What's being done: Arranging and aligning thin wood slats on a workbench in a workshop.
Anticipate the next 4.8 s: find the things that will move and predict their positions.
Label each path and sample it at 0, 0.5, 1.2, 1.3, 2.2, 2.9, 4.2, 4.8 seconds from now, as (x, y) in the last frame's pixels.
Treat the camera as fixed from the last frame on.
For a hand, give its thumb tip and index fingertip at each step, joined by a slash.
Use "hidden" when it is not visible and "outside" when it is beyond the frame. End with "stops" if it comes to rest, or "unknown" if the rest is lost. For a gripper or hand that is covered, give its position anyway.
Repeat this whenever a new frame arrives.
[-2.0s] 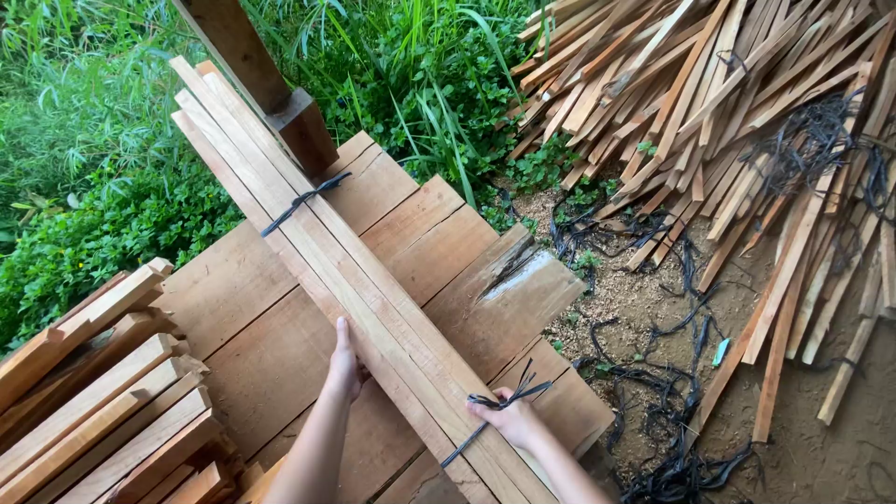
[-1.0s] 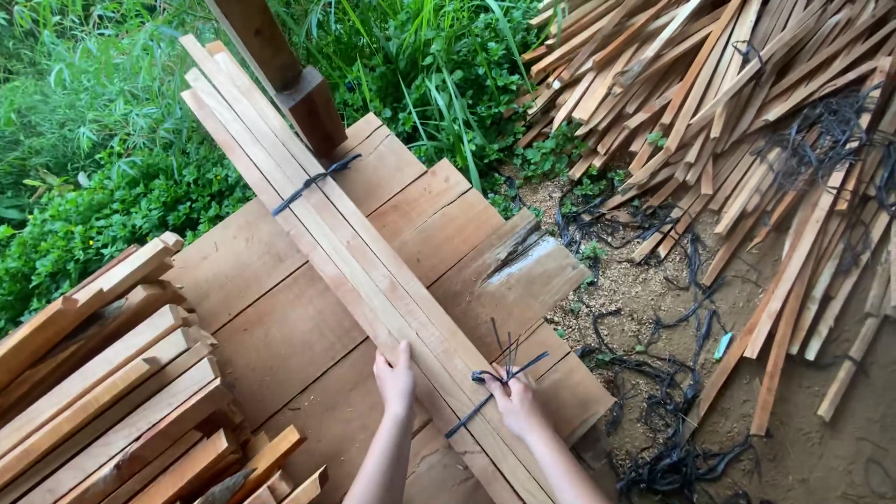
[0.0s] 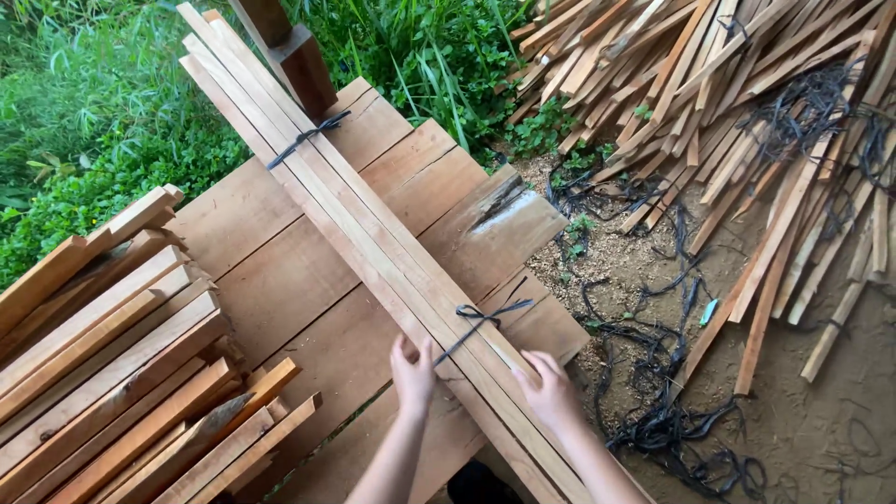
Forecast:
tied bundle of wood slats: (416, 280) (424, 301) (428, 298) (436, 305) outside stops
wood slat with dark pointed tip: (168, 459) (168, 459) (168, 459) (168, 459) (168, 459) (168, 459) outside outside
left hand: (428, 342)/(401, 334) (519, 444)/(510, 455) (523, 439)/(521, 440) (525, 441)/(523, 442) outside outside outside outside
right hand: (516, 371)/(526, 351) (536, 404)/(568, 395) (537, 411)/(557, 397) (540, 415)/(570, 392) (488, 482)/(497, 429) outside outside outside

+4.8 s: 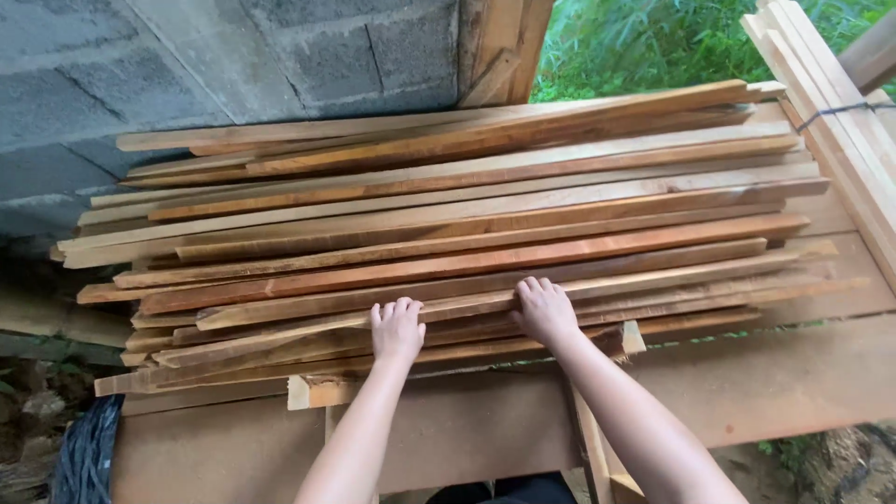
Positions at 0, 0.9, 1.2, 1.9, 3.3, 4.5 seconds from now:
wood slat with dark pointed tip: (476, 302) (441, 409) (444, 424) (461, 394) (496, 479) (485, 484)
left hand: (424, 330)/(416, 304) (434, 424)/(408, 396) (429, 448)/(415, 424) (419, 407)/(425, 383) (457, 493)/(447, 469) (451, 402)/(441, 386)
right hand: (513, 317)/(521, 292) (526, 433)/(528, 397) (515, 440)/(508, 406) (501, 397)/(495, 384) (498, 491)/(519, 465) (492, 393)/(503, 375)

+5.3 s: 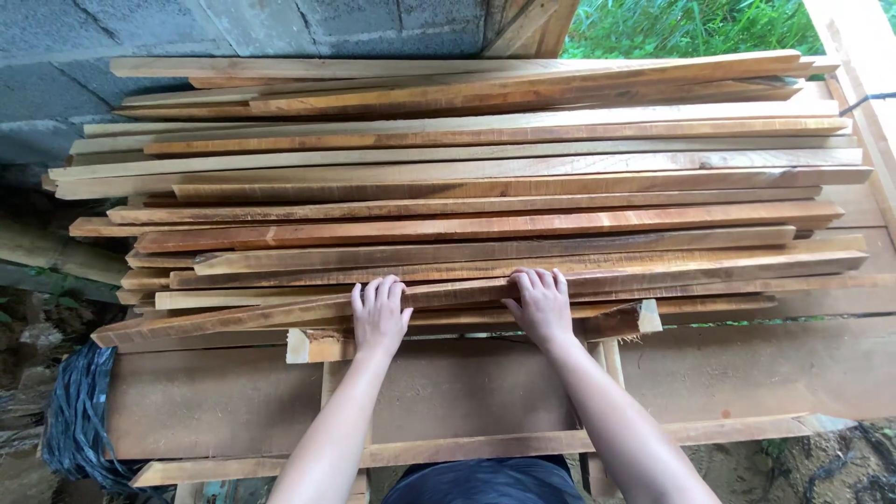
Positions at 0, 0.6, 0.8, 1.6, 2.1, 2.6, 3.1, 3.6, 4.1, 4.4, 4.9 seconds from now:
long curved pinkish-brown wood slat: (476, 290) (463, 223) (470, 216) stops
long yellowish pointed wood slat: (509, 300) (509, 300) (509, 300) (504, 302) (499, 304) (478, 282) (502, 362) (493, 357) (493, 371) (486, 405) (505, 394)
short orange wood slat: (476, 316) (476, 316) (476, 316) (476, 316) (470, 320) (457, 299) (471, 383) (462, 369) (464, 362) stops
left hand: (410, 311)/(398, 284) (409, 228)/(398, 209) (419, 255)/(414, 246) (405, 320)/(408, 299) (402, 320)/(406, 299) (396, 290)/(409, 267) (402, 399)/(401, 372) (402, 377)/(407, 348) (455, 381)/(408, 352) (455, 412)/(412, 386) (469, 455)/(461, 418)
right hand: (506, 301)/(514, 278) (517, 237)/(525, 220) (503, 265)/(516, 252) (511, 325)/(513, 293) (516, 324)/(507, 296) (532, 295)/(532, 274) (586, 393)/(579, 341) (532, 380)/(523, 355) (500, 375)/(521, 352) (497, 407)/(517, 389) (492, 404)/(504, 379)

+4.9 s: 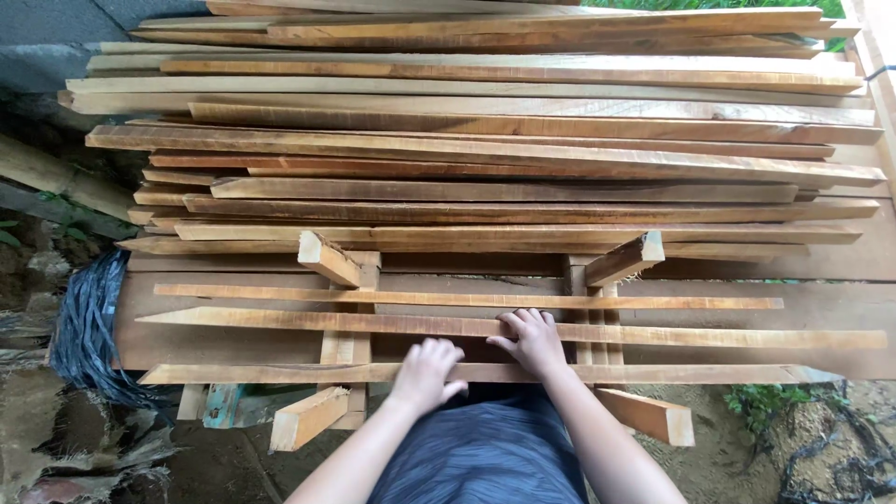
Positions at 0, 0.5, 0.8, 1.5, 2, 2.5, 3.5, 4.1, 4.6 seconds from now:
long yellowish pointed wood slat: (504, 329) (501, 336) (498, 346) (492, 339) (490, 353) stops
left hand: (464, 388)/(459, 354) (462, 390)/(458, 363) (460, 380)/(444, 335) (459, 383)/(448, 326) (455, 382)/(445, 343) (466, 378)/(444, 330) (468, 379)/(454, 338) stops
right hand: (489, 343)/(503, 321) (491, 341)/(494, 332) (490, 355)/(494, 338) (483, 351)/(500, 333) (471, 354)/(500, 352) (470, 364)/(510, 362) (478, 365)/(505, 355) (475, 370)/(512, 362) (474, 368)/(512, 361)

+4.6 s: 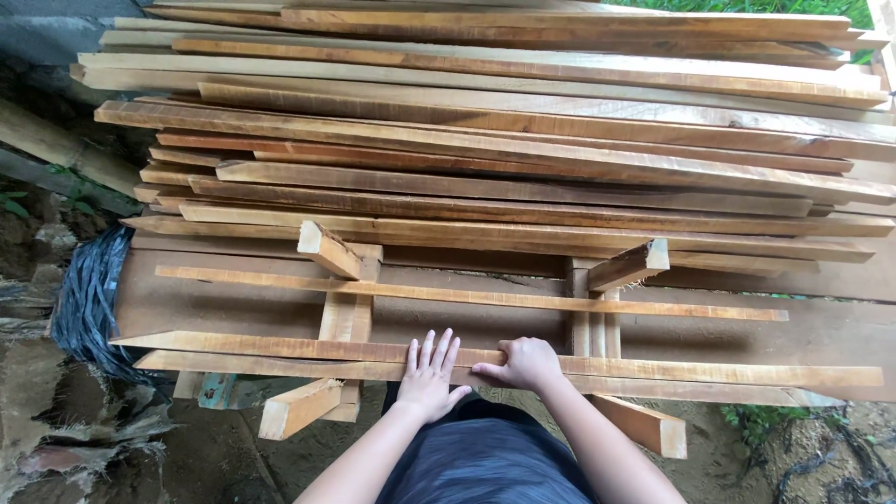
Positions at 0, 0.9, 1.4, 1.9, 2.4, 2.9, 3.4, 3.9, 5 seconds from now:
short orange wood slat: (470, 297) (470, 297) (470, 297) (470, 297) (470, 297) (470, 297) (470, 297) (470, 297) (481, 343)
right hand: (473, 372)/(512, 367) (477, 379)/(511, 367) (485, 365)/(520, 365) (469, 391)/(502, 361) (482, 369)/(521, 362) (483, 372)/(519, 360) (496, 358)/(515, 345) (495, 343)/(513, 338) (493, 343)/(514, 337)

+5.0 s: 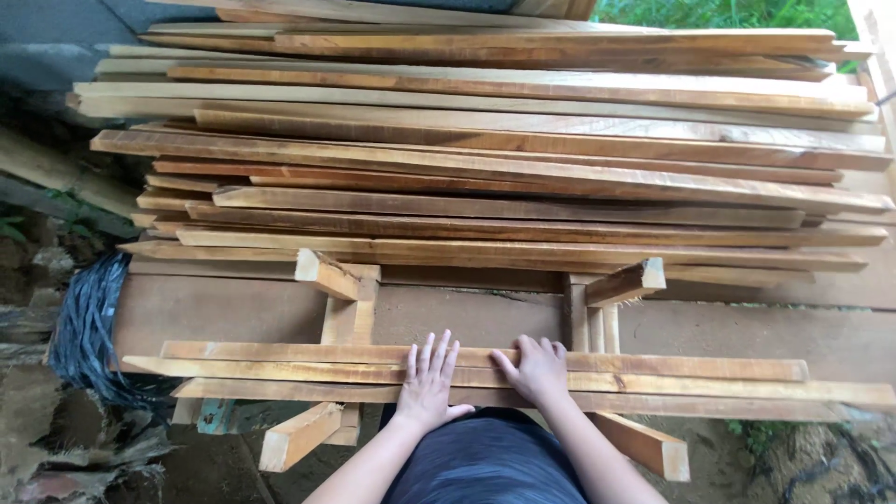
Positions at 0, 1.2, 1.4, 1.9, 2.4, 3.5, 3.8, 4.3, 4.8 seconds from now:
gray-brown wood slat: (505, 207) (505, 207) (505, 207) (505, 207) (505, 207) (505, 207) (505, 207) (497, 222) (493, 239)
left hand: (472, 410)/(452, 341) (470, 407)/(457, 346) (470, 407)/(457, 346) (474, 411)/(458, 345) (473, 406)/(456, 343) (489, 348)/(467, 310) (453, 245)/(433, 200) (436, 247)/(435, 218) (446, 297)/(419, 259)
right hand: (492, 358)/(514, 351) (479, 361)/(500, 349) (477, 365)/(500, 350) (480, 361)/(502, 346) (483, 356)/(502, 345) (481, 310)/(499, 301) (498, 239)/(527, 203) (510, 244)/(525, 223) (511, 261)/(524, 232)

